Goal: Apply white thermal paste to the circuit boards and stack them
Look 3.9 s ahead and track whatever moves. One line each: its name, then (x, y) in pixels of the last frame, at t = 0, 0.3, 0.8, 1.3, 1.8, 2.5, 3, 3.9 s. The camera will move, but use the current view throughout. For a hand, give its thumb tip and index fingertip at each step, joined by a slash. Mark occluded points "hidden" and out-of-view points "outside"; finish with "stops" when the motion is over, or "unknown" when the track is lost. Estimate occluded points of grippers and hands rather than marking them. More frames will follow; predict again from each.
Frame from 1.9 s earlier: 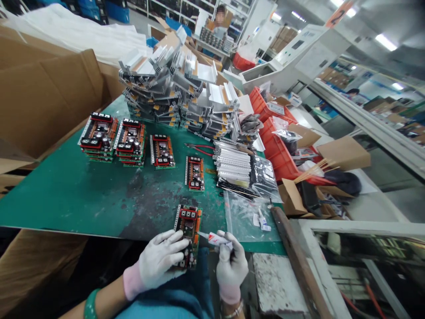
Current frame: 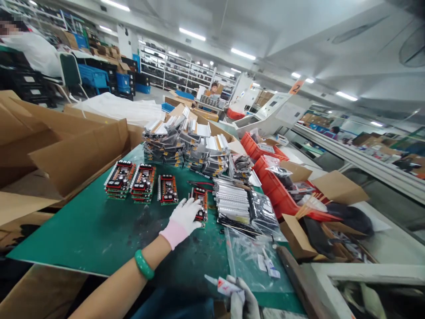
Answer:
white thermal paste tube: hidden (231, 280) (231, 264) (213, 248) (198, 246) (212, 269) (181, 268) (198, 302)
red and green circuit board: (168, 188) (167, 188) (186, 267) (186, 279) (186, 279) (187, 279) (188, 273) (188, 278)
left hand: (199, 223)/(201, 208) (168, 203)/(172, 191) (188, 304)/(189, 297) (186, 317)/(187, 278) (188, 315)/(189, 281) (188, 312)/(189, 281) (186, 310)/(187, 272) (191, 318)/(189, 282)

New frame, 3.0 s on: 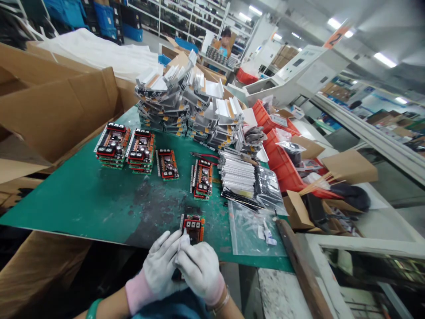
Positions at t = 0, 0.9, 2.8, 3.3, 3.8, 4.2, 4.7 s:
white thermal paste tube: (185, 240) (201, 270) (232, 274) (234, 218) (228, 225) (226, 228) (226, 235)
left hand: (188, 270)/(190, 241) (193, 277)/(192, 249) (188, 273)/(191, 252) unknown
right hand: (180, 260)/(170, 254) (206, 270)/(203, 267) (239, 273)/(235, 270) (243, 221)/(236, 214) (234, 226)/(232, 222) (231, 229)/(230, 226) (229, 237)/(228, 235)

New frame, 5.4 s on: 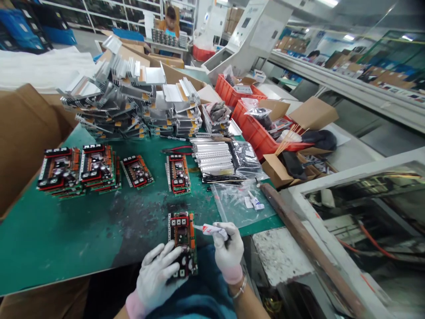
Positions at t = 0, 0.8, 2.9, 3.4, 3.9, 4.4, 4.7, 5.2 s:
white thermal paste tube: (212, 230) (211, 241) hidden (201, 221) (184, 215) (165, 220) (183, 216) (179, 240)
red and green circuit board: (182, 245) (182, 244) (175, 170) stops
red and green circuit board: (137, 171) (137, 171) (130, 176) (162, 249) stops
left hand: (184, 268)/(177, 272) (185, 270)/(178, 271) (154, 190)/(141, 179) (172, 277)/(176, 263) (174, 270)/(168, 249) stops
right hand: (217, 230)/(215, 229) (216, 241)/(215, 242) unknown

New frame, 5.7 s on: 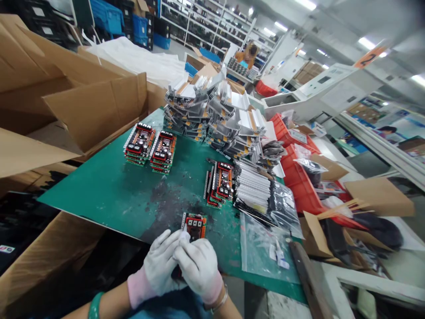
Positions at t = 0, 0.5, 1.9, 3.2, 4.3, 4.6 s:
white thermal paste tube: (185, 237) (206, 244) (201, 295) (231, 231) (229, 236) (228, 239)
left hand: (186, 270)/(189, 244) (190, 270)/(192, 247) (194, 276)/(192, 247) (190, 277)/(184, 268) (188, 274)/(184, 267) (186, 273)/(184, 267)
right hand: (183, 256)/(172, 249) (209, 253)/(206, 250) (204, 313)/(197, 309) (238, 233)/(237, 230) (234, 238)/(235, 235) (234, 239)/(234, 237)

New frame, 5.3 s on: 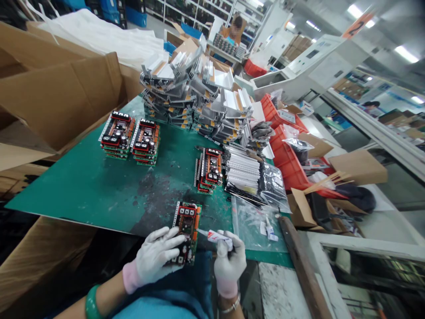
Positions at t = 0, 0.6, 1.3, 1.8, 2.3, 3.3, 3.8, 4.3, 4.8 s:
white thermal paste tube: (217, 237) (217, 241) (211, 250) (228, 230) (225, 227) (219, 215) (201, 215) (215, 225) (202, 237)
red and green circuit board: (185, 233) (185, 233) (185, 234) (181, 173) (180, 169) stops
red and green circuit board: (146, 136) (146, 136) (146, 136) (146, 136) (140, 135) (186, 243) stops
left hand: (182, 260)/(178, 255) (184, 262)/(177, 256) (182, 260)/(179, 253) (175, 191)/(180, 182) (149, 158)/(151, 144) (185, 267)/(186, 238) (184, 265)/(188, 240) (184, 266)/(188, 240) (186, 268)/(188, 239)
right hand: (221, 239)/(223, 236) (222, 242)/(223, 238) (216, 254)/(214, 252) (234, 230)/(235, 225) (232, 226)/(231, 222) (226, 215)/(222, 210) (205, 217)/(202, 210) (219, 225)/(215, 223) (204, 247)/(199, 243)

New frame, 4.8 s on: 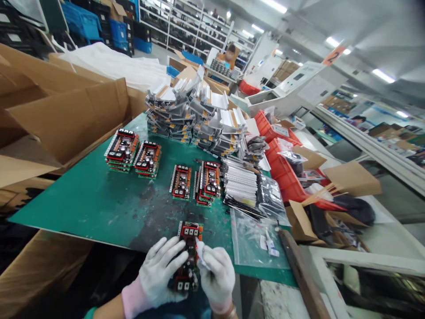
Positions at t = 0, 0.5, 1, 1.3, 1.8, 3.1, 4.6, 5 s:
white thermal paste tube: (201, 251) (181, 241) (208, 270) (196, 279) (208, 293) (233, 252) (223, 247) (222, 258)
left hand: (185, 286)/(187, 254) (186, 285)/(187, 250) (188, 288)/(188, 255) (188, 287)/(188, 255) (189, 290)/(188, 254) (189, 288)/(188, 277) (184, 290)/(181, 279) (187, 290)/(180, 279)
right hand: (204, 261)/(199, 257) (178, 262)/(168, 253) (215, 265)/(210, 264) (201, 278)/(197, 277) (212, 299)/(208, 289) (238, 256)/(240, 251) (229, 248)/(229, 245) (227, 259)/(225, 256)

